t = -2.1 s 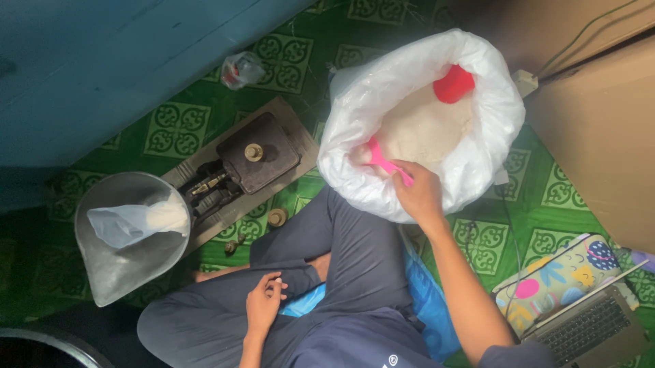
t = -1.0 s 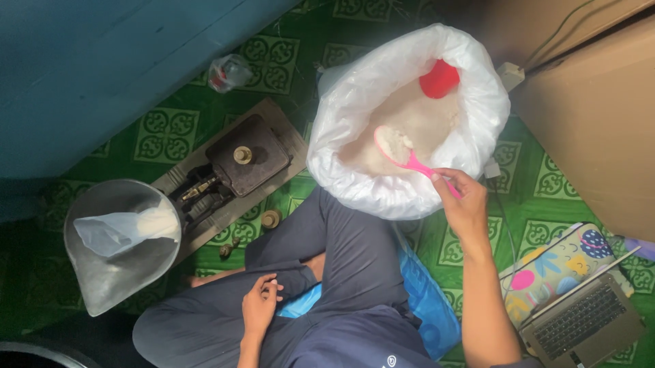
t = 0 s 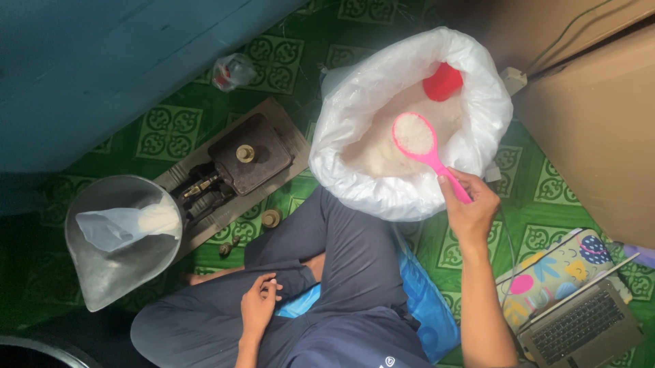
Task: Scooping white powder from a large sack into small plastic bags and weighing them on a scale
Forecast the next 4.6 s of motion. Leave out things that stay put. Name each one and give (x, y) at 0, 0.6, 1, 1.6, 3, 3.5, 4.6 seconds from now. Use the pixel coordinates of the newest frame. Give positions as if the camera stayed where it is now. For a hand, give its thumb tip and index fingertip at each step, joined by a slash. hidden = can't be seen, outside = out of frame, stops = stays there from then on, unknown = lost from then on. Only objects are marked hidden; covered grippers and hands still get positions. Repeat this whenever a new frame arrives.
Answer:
pink plastic spoon: (431, 157) (416, 157) (315, 180) (141, 216) (109, 238) (92, 243) (60, 250)
small clear plastic bag of powder: (130, 224) (130, 224) (130, 224) (134, 222) (147, 214) stops
left hand: (273, 282)/(277, 277) (272, 283)/(277, 278) (266, 284)/(268, 274) (101, 287)/(76, 279) (123, 244)/(37, 243) (127, 244)/(42, 241) (136, 247)/(44, 240)
right hand: (443, 178)/(449, 169) (440, 176)/(444, 167) (345, 192)/(347, 173) (162, 219)/(156, 204) (122, 237)/(123, 226) (101, 244)/(110, 228) (55, 250)/(77, 228)

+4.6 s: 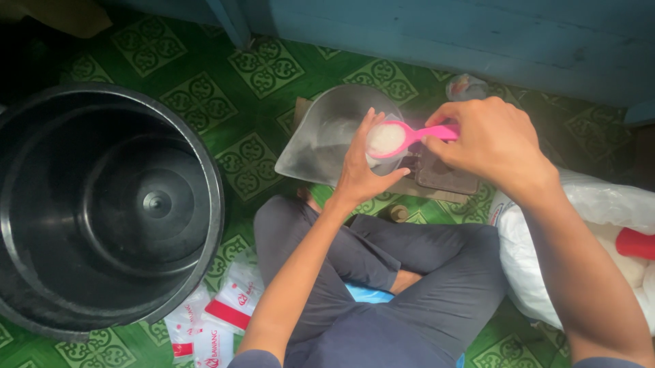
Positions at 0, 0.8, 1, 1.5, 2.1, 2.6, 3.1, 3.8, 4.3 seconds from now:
pink plastic spoon: (411, 136) (394, 140) (401, 147) (542, 165) (638, 290) (599, 283) (652, 288) outside outside
large white sack of powder: (599, 250) (599, 250) (599, 250) (599, 250) (599, 250) (610, 253) (598, 249) (616, 253) (598, 256)
left hand: (408, 170)/(371, 110) (407, 183)/(364, 110) (401, 177)/(358, 112) (426, 204)/(406, 198) (575, 269)/(558, 262) (551, 248)/(554, 218) (582, 230)/(522, 216) outside/(591, 259) (605, 287)/(567, 269)
right hand: (432, 138)/(431, 131) (422, 157)/(420, 156) (427, 160)/(430, 157) (563, 194)/(582, 177) (643, 320)/(651, 313) (595, 314)/(608, 301) (600, 301)/(653, 317) (640, 319)/outside (628, 332)/outside

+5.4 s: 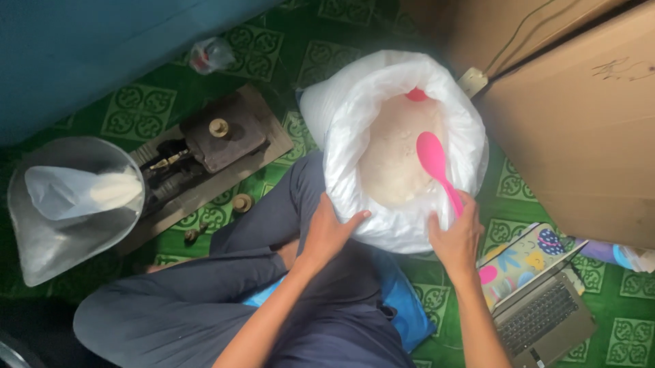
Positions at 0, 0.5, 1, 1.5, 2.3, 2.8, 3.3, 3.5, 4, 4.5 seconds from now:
pink plastic spoon: (438, 172) (418, 165) (402, 146) (423, 169) (428, 171) (429, 168) (348, 169) (279, 173) (119, 168) (59, 174)
left hand: (369, 212)/(335, 197) (361, 216)/(327, 186) (311, 227)/(308, 228) (277, 257)/(276, 260) (265, 261)/(261, 255) (254, 267)/(252, 261) (219, 282)/(217, 280) (204, 295)/(203, 295) (126, 309)/(123, 307) outside/(3, 254)
right hand: (433, 216)/(459, 192) (426, 199)/(427, 184) (415, 173)/(410, 156) (441, 192)/(441, 183) (439, 194)/(443, 183) (443, 191)/(447, 180) (380, 187)/(378, 164) (315, 186)/(313, 157) (145, 168)/(138, 148) (76, 167)/(71, 152)

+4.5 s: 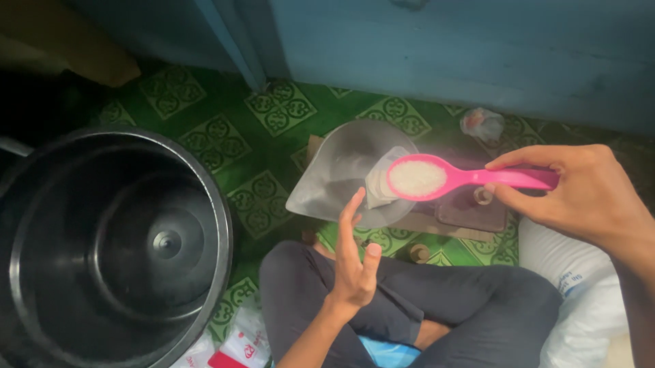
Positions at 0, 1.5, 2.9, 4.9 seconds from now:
pink plastic spoon: (461, 178) (424, 163) (489, 189) (643, 353)
left hand: (373, 243)/(360, 196) (379, 221)/(366, 173) (383, 261)/(371, 217) unknown
right hand: (494, 189)/(492, 173) (452, 170)/(446, 156) (522, 215)/(527, 193) outside/(637, 364)

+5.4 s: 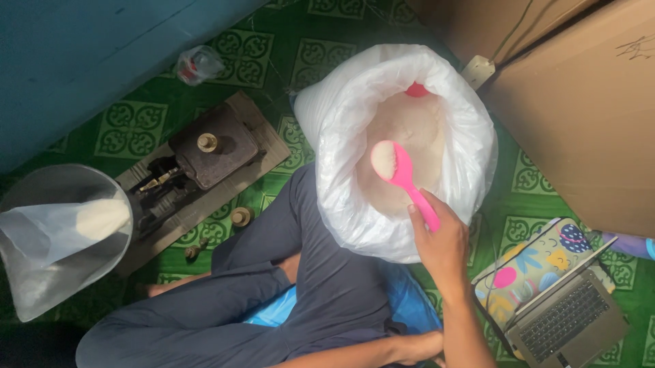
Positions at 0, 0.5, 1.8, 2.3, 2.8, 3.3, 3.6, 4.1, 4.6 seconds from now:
pink plastic spoon: (404, 182) (401, 182) (381, 185) (226, 211) (81, 245) (12, 236) outside (2, 231) outside
right hand: (412, 208)/(420, 190) (425, 206)/(420, 196) (399, 217)/(405, 197) (257, 234)/(257, 213) (116, 251)/(101, 236) (35, 232)/(20, 218) (15, 228)/(9, 217) (16, 226)/(12, 209) outside

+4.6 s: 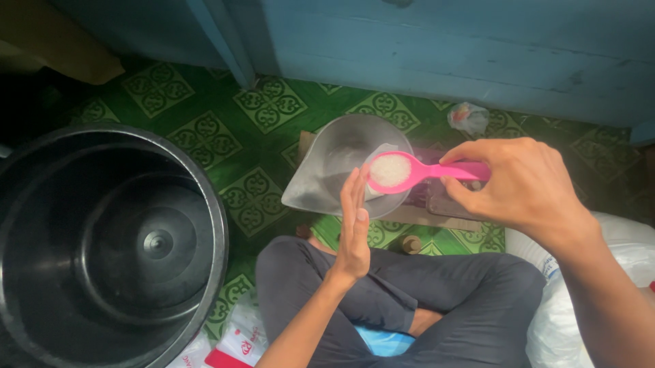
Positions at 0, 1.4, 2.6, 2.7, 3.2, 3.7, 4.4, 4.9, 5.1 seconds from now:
pink plastic spoon: (424, 171) (398, 173) (542, 198) (571, 227) outside (604, 336) (620, 357) stops
small clear plastic bag of powder: (379, 171) (371, 179) (401, 169) stops
left hand: (362, 210)/(358, 170) (358, 175)/(352, 161) (391, 219)/(392, 205) (412, 254)/(415, 241) outside outside/(529, 361) outside outside outside
right hand: (451, 180)/(447, 164) (434, 191)/(434, 196) (564, 235)/(583, 214) (597, 266)/(624, 248) outside (617, 339)/(610, 334) outside (514, 308)/(510, 317) (524, 299)/(522, 308)

